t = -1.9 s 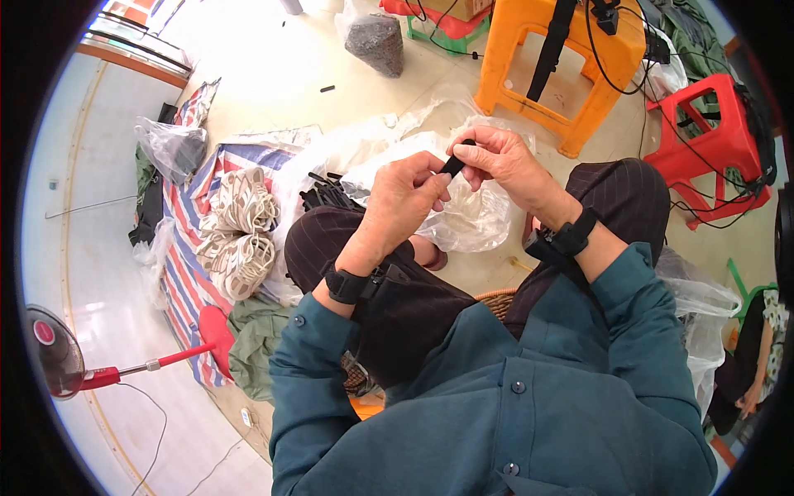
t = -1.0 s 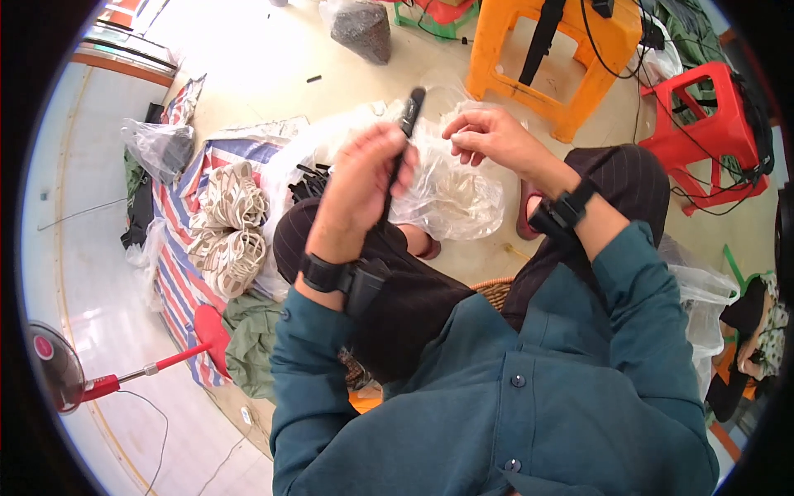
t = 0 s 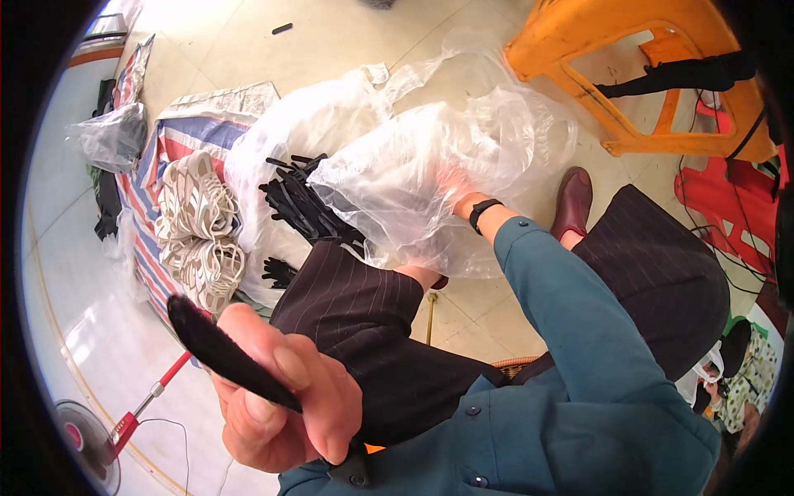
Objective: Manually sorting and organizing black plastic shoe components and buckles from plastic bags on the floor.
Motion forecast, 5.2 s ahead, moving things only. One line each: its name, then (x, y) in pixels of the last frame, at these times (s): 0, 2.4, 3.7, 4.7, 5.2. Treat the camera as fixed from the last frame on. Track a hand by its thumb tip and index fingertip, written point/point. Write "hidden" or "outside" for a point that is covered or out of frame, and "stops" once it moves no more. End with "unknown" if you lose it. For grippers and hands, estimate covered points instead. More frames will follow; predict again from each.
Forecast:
black strap: (254, 376) (527, 287) (494, 238) (464, 269) (479, 269)
left hand: (248, 397)/(267, 360) (461, 323)/(474, 326) (513, 261)/(512, 255) (495, 251)/(495, 267) (500, 241)/(503, 251)
right hand: (434, 181)/(432, 172) (446, 194)/(448, 192) (543, 250)/(544, 244) (523, 276)/(512, 257) (532, 285)/(535, 267)

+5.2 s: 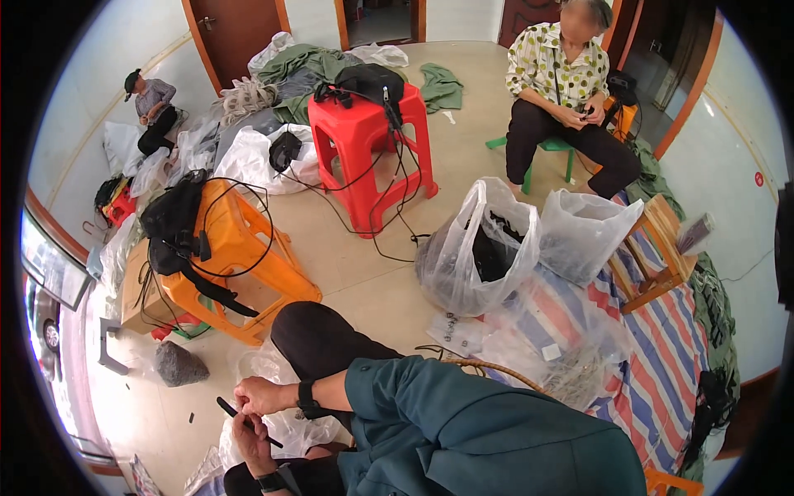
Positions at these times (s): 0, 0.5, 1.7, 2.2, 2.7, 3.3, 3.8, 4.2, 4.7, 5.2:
black strap: (248, 424) (247, 422) (244, 427) (239, 419) (235, 431) (237, 446) (243, 444) (204, 425) (257, 436) (262, 436)
small metal buckle: hidden hidden (242, 408) hidden hidden (241, 427) (233, 423) hidden hidden hidden
left hand: (238, 412)/(245, 413) (237, 411)/(246, 415) (237, 412)/(241, 409) (241, 408)/(241, 405) (240, 415)/(240, 418) (243, 431)/(238, 424) (237, 434)/(232, 419) (207, 420)/(201, 408) (247, 427)/(249, 415) (250, 428)/(250, 420)
right hand: (247, 411)/(245, 406) (246, 408)/(245, 405) (246, 410)/(239, 409) (244, 407)/(237, 405) (239, 407)/(243, 410) (238, 423)/(240, 421) (231, 420)/(229, 423) (232, 424)/(232, 427) (220, 409)/(222, 411) (222, 422)/(224, 423)

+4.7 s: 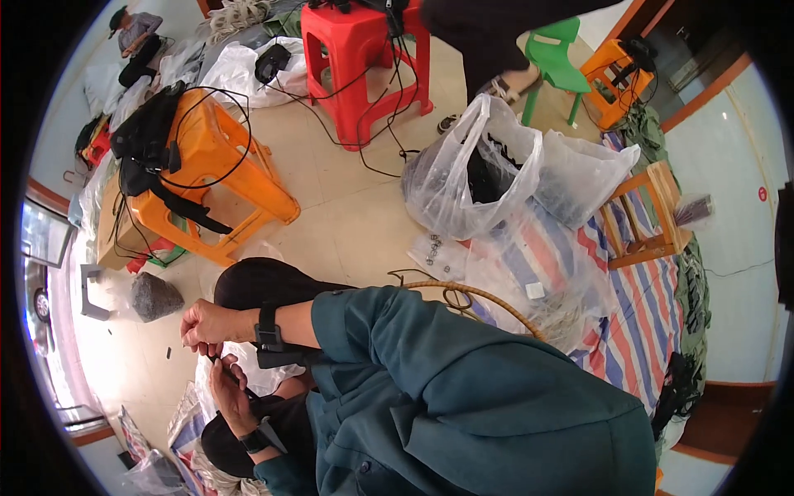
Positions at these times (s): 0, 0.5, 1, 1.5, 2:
left hand: (216, 360)/(218, 345) (220, 360)/(220, 351) (224, 377)/(226, 367) (227, 377)/(232, 371) (229, 376)/(233, 369)
right hand: (185, 341)/(188, 343) (189, 357)/(191, 357) (189, 352)/(191, 353) (193, 370)/(195, 369) (194, 375)/(195, 373)

